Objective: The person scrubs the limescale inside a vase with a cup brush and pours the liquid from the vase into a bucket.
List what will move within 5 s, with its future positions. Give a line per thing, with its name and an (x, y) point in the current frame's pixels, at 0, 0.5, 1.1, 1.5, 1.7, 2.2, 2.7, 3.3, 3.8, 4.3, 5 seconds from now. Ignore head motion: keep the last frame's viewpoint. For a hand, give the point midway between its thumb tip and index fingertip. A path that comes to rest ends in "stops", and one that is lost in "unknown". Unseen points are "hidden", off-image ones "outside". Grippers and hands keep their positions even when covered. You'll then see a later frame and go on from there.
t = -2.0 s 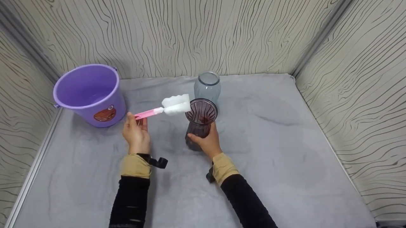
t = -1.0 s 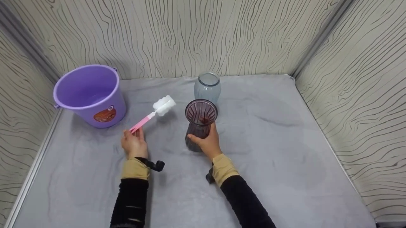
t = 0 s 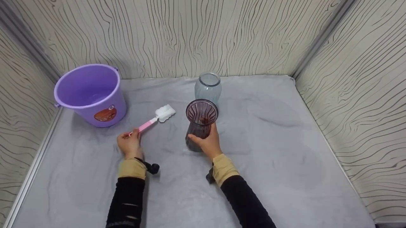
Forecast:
left hand: (139, 137) (138, 140) (143, 140) (142, 141) (142, 141) (144, 137) (165, 125) (193, 121) (206, 123) stops

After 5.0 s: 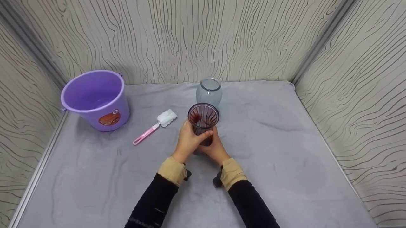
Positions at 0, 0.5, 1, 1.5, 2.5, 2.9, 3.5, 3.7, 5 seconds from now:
dark purple ribbed glass vase: (202, 129) (203, 129) (202, 129) (198, 128) (185, 128) (177, 127) (169, 125) (167, 125) (152, 107)
left hand: (210, 129) (210, 129) (210, 130) (206, 131) (190, 127) (176, 124) (165, 118) (161, 116) (144, 108)
right hand: (207, 139) (206, 141) (205, 142) (202, 142) (198, 144) (196, 142) (196, 140) (194, 141) (183, 120)

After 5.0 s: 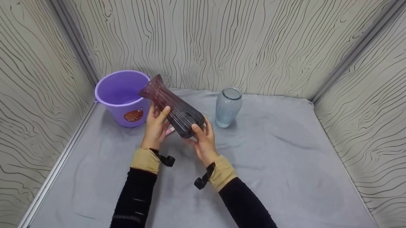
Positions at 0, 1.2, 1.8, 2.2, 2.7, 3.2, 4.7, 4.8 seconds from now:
dark purple ribbed glass vase: (175, 109) (162, 101) (160, 99) (158, 98) (157, 98) (155, 97) (147, 95) (147, 96)
left hand: (168, 108) (154, 103) (153, 103) (152, 102) (152, 103) (150, 103) (143, 102) (143, 102)
right hand: (202, 125) (190, 115) (189, 111) (187, 109) (185, 108) (182, 106) (167, 103) (167, 103)

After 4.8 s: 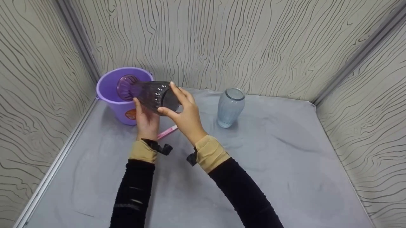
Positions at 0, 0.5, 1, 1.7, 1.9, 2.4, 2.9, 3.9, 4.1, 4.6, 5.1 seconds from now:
dark purple ribbed glass vase: (150, 94) (147, 93) (148, 95) (152, 99) (154, 101) (163, 105) (174, 109) (190, 112) (194, 113) stops
left hand: (145, 100) (142, 100) (141, 99) (146, 103) (149, 104) (158, 108) (171, 111) (194, 117) (196, 117) (200, 117) (200, 117)
right hand: (170, 102) (164, 101) (164, 103) (175, 110) (181, 112) (194, 119) (202, 124) (202, 130) stops

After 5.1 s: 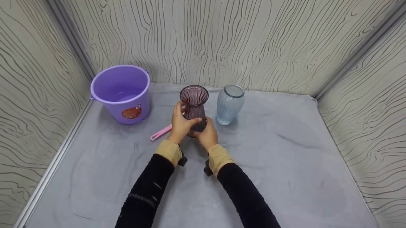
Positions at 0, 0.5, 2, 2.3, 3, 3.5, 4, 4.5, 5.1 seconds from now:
left hand: (198, 115) (202, 117) (203, 118) (202, 120) (201, 123) (201, 124) (209, 132) (221, 136) (227, 132)
right hand: (202, 129) (205, 131) (207, 132) (208, 132) (227, 129) (244, 113) (239, 107) stops

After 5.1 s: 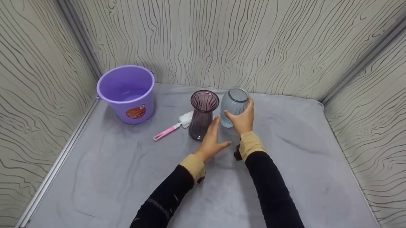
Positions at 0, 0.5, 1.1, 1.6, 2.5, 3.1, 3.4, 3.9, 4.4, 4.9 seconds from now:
light blue glass vase: (234, 107) (237, 112) (236, 120) (234, 126) (226, 138) (221, 139) stops
left hand: (229, 134) (230, 135) (231, 133) (233, 133) (228, 144) (222, 145) (223, 145) (222, 145) (223, 145) (218, 145)
right hand: (241, 109) (245, 115) (245, 123) (243, 131) (234, 142) (230, 144) stops

